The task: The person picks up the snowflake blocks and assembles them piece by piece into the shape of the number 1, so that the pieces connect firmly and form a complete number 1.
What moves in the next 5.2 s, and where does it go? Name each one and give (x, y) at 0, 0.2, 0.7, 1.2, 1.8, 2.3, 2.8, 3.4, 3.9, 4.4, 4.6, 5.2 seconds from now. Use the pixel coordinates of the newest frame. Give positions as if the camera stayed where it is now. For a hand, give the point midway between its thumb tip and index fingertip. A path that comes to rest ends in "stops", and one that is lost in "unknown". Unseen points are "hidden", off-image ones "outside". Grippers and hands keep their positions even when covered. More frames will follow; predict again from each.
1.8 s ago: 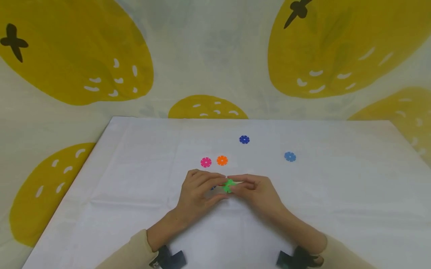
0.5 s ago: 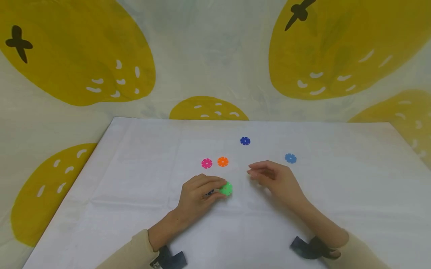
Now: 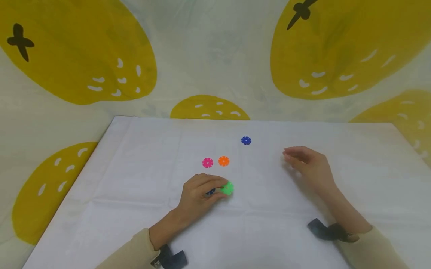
light blue snowflake block: (291, 158) (291, 158) (291, 158) (291, 158) (291, 158) (294, 158) (289, 156) (267, 165) (250, 178) (241, 185) (240, 185) (237, 186)
right hand: (290, 155) (300, 152) (300, 155) (298, 156) (298, 157) (299, 158) (296, 157) (274, 165) (257, 178) (249, 187) (248, 186) (244, 192)

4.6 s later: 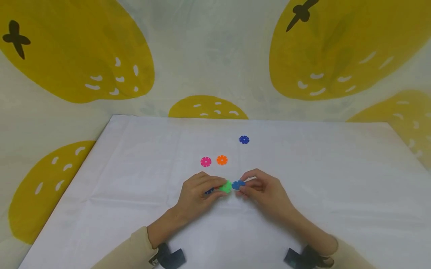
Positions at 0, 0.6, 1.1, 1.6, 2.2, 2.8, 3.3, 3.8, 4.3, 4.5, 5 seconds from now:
multicolored snowflake block chain: (225, 187) (224, 190) (226, 191) (226, 193) (227, 192) (222, 193) stops
light blue snowflake block: (238, 185) (235, 187) (234, 191) (234, 193) (233, 191) (234, 189) (231, 190) (227, 191) stops
left hand: (231, 190) (230, 191) (229, 196) (230, 200) (230, 198) (234, 196) (234, 196) (232, 196) stops
right hand: (245, 186) (241, 192) (241, 197) (242, 200) (241, 198) (239, 189) (236, 189) (234, 189) (237, 187) (238, 181) (224, 162)

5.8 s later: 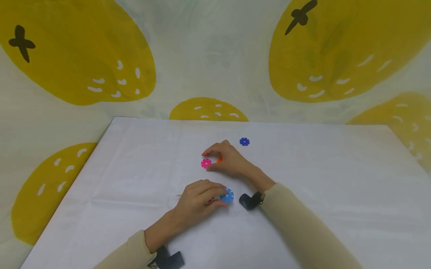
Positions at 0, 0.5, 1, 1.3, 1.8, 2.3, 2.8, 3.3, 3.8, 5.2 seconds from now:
pink snowflake block: (206, 164) (207, 164) (207, 163) (207, 162) (217, 162) (234, 175) (241, 190) (239, 195) (239, 196) (235, 194)

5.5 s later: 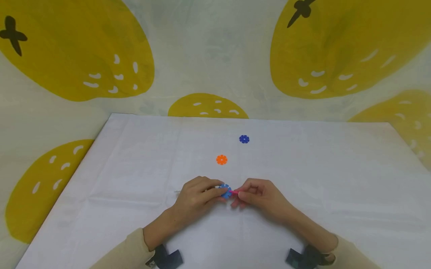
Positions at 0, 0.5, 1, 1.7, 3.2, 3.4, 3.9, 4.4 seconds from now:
pink snowflake block: (236, 192) (235, 193) (236, 194) (235, 190) (226, 188) stops
right hand: (241, 197) (241, 196) (245, 198) (242, 194) (235, 187) (234, 186) (239, 175) (234, 158)

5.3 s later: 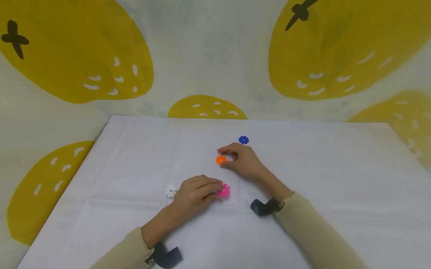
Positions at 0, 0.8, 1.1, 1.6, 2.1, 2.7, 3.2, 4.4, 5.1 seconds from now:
orange snowflake block: (221, 160) (223, 159) (227, 157) (235, 165) (239, 178) (234, 183) (232, 186) (232, 192) (230, 188)
right hand: (223, 159) (225, 160) (230, 159) (238, 166) (242, 180) (242, 187) (242, 192) (239, 199) (240, 189)

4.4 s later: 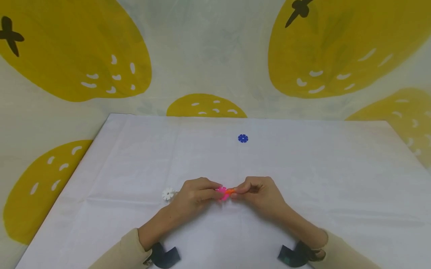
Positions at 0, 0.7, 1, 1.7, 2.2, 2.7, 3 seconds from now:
right hand: (239, 198) (239, 188) (239, 187) (235, 192) (236, 188) (250, 158) (252, 144)

